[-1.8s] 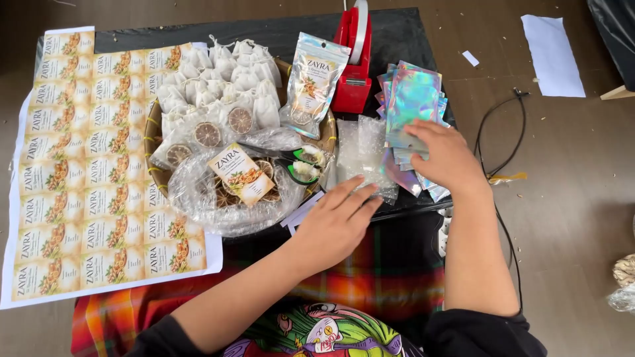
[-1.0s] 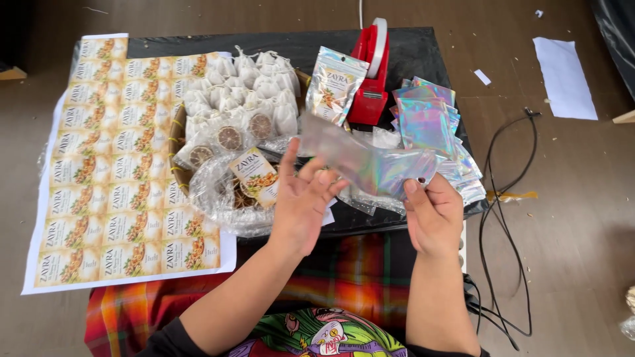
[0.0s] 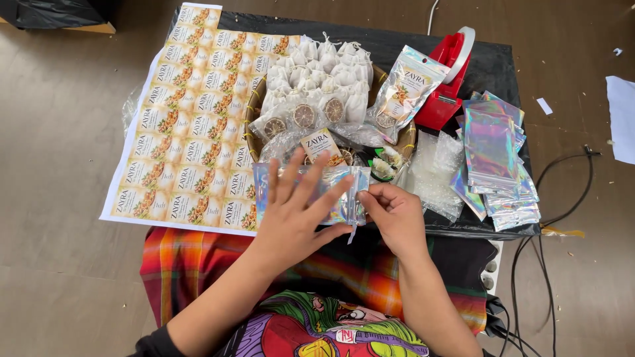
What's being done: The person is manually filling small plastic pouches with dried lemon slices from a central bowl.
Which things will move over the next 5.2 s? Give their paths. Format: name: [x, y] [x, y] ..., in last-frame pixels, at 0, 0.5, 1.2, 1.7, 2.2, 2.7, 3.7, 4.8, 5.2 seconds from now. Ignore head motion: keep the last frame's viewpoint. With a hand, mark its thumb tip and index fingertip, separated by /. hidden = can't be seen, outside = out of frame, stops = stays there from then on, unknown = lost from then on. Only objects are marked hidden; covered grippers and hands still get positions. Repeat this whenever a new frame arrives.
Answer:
holographic zip pouch: [312, 195] [310, 197] [312, 200] [315, 204] [322, 215] [290, 192] [293, 196] [297, 195] [296, 191]
left hand: [356, 225]/[353, 177] [358, 214]/[361, 179] [356, 219]/[359, 194] [355, 229]/[362, 199] [341, 219]/[343, 212] [338, 242]/[354, 249] [330, 220]/[318, 234] stops
right hand: [360, 194]/[360, 197] [350, 203]/[354, 201] [350, 211]/[358, 214] [359, 216]/[358, 218] [355, 212]/[356, 213] [359, 210]/[345, 206] [335, 225]/[348, 204] [344, 212]/[349, 210] [337, 215]/[327, 213]

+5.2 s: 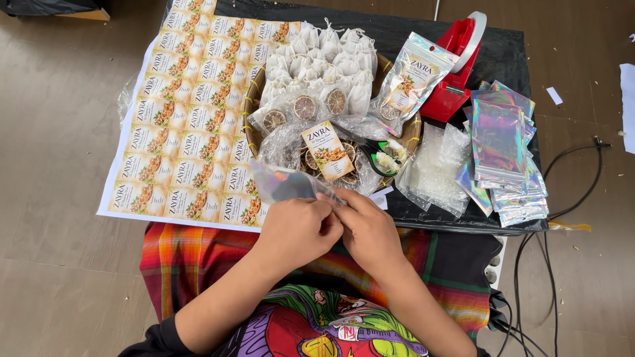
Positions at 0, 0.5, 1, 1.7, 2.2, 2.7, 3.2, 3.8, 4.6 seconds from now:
holographic zip pouch: [296, 187] [314, 201] [310, 197] [303, 142] [293, 136] [290, 135] [292, 138] [298, 135] [302, 136]
wrapped sachet with dried lemon slice: [335, 101] [335, 101] [335, 101] [335, 101] [335, 101] [342, 94] [365, 129] [358, 146] [346, 149]
left hand: [330, 216]/[321, 230] [342, 240]/[364, 176] [341, 229]/[348, 167] [341, 170]/[343, 109] [331, 160]/[331, 114] [333, 159]/[328, 116] [333, 157]/[329, 116] [341, 163]/[337, 120] [345, 160]/[344, 120]
right hand: [338, 212]/[327, 210] [367, 216]/[342, 210] [364, 204]/[344, 209] [360, 147]/[338, 149] [359, 93]/[344, 78] [350, 98]/[340, 71] [366, 138]/[397, 105] [356, 154]/[376, 120] [351, 150]/[362, 134]

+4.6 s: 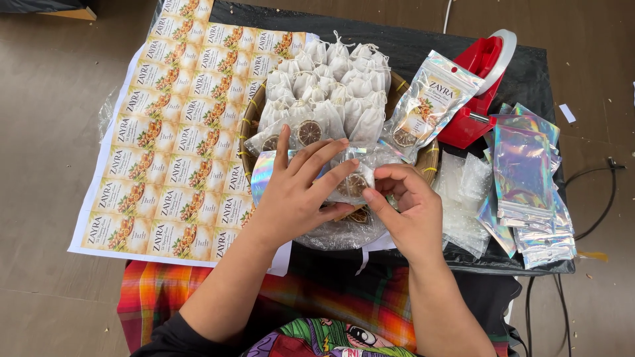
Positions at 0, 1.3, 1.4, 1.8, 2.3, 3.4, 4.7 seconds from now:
holographic zip pouch: [310, 176] [314, 178] [316, 175] [322, 177] [314, 175] [337, 152] [329, 175]
wrapped sachet with dried lemon slice: [356, 182] [351, 187] [350, 186] [352, 190] hidden [336, 156] [321, 184]
left hand: [358, 203]/[360, 161] [364, 196]/[364, 164] [363, 197]/[363, 164] [363, 203]/[360, 169] [352, 191]/[370, 173] [313, 168]/[300, 143] [317, 175]/[321, 162]
right hand: [365, 191]/[378, 173] [353, 208]/[367, 168] [351, 208]/[366, 169] [351, 217]/[362, 173] [347, 211]/[344, 192] [365, 177]/[363, 152] [356, 205]/[337, 181]

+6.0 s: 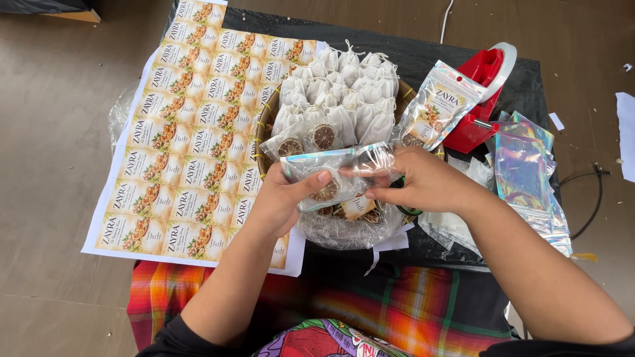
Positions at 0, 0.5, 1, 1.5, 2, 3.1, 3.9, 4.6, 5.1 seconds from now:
holographic zip pouch: [339, 174] [338, 177] [339, 173] [342, 170] [353, 157] [314, 154] [317, 164] [326, 171] [323, 175]
wrapped sachet with dried lemon slice: [322, 136] [322, 136] [322, 136] [322, 136] [322, 136] hidden [388, 118] [392, 161] [385, 171]
left hand: [330, 173]/[332, 161] [334, 180]/[335, 167] [329, 174]/[331, 163] [328, 169]/[331, 160] [332, 174]/[313, 127] [318, 187]/[311, 131] [328, 193]/[325, 142] [342, 196]/[346, 155] [342, 197]/[352, 163]
right hand: [368, 197]/[351, 178] [367, 199]/[348, 185] [363, 202]/[350, 183] [373, 195]/[361, 191] [395, 165]/[380, 141] [363, 129]/[348, 112] [388, 139]/[401, 99] [390, 176]/[414, 133] [385, 187]/[399, 140]

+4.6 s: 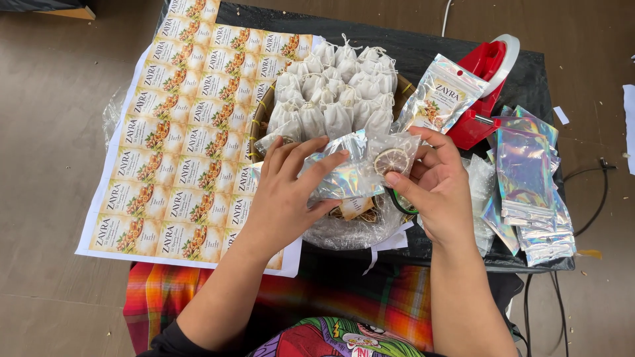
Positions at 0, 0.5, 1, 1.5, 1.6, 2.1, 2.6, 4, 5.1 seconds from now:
holographic zip pouch: [322, 173] [319, 177] [321, 178] [321, 179] [322, 179] [323, 180] [344, 165] [341, 171] [342, 173]
wrapped sachet with dried lemon slice: [391, 162] [383, 172] [376, 179] [365, 180] [361, 181] [354, 186] [371, 167] [360, 181] [363, 182]
left hand: [339, 198]/[343, 157] [339, 198]/[349, 165] [341, 202]/[353, 166] [341, 202]/[355, 167] [340, 202]/[354, 166] [350, 200]/[357, 164] [322, 181]/[279, 120] [322, 177]/[288, 135] [323, 180]/[285, 127]
right hand: [388, 177]/[413, 133] [383, 189]/[398, 140] [383, 187]/[383, 167] [388, 186]/[387, 167] [390, 184]/[389, 170] [349, 202]/[373, 184] [377, 179]/[394, 150] [367, 193]/[371, 171] [366, 197]/[366, 174]

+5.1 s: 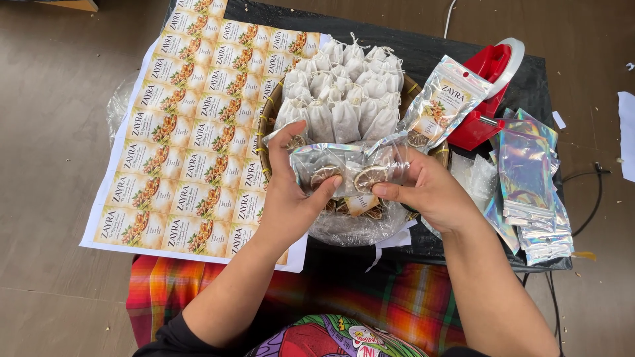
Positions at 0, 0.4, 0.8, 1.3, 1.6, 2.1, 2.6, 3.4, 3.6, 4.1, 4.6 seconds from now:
holographic zip pouch: [349, 169] [353, 163] [353, 163] [351, 165] [356, 166] [352, 167] [347, 159] [337, 167] [336, 168] [329, 165] [303, 139]
wrapped sachet with dried lemon slice: [371, 178] [376, 167] [376, 168] [370, 176] [369, 176] [361, 177] [355, 167] [348, 175] [344, 176] hidden hidden
left hand: [331, 175]/[295, 122] [337, 180]/[292, 120] [332, 181]/[288, 124] [331, 170]/[296, 135] [336, 178]/[305, 138] [330, 181]/[297, 133] [338, 171]/[272, 115] [343, 194]/[353, 137] [337, 193]/[353, 140] [354, 197]/[360, 137] [314, 167]/[301, 112]
right hand: [372, 193]/[372, 171] [376, 175]/[384, 155] [377, 176]/[386, 155] [379, 186]/[378, 167] [386, 176]/[383, 164] [384, 180]/[382, 169] [379, 169]/[374, 153] [363, 171]/[352, 154] [362, 170]/[350, 158] [349, 170]/[337, 158] [335, 115]/[330, 110]

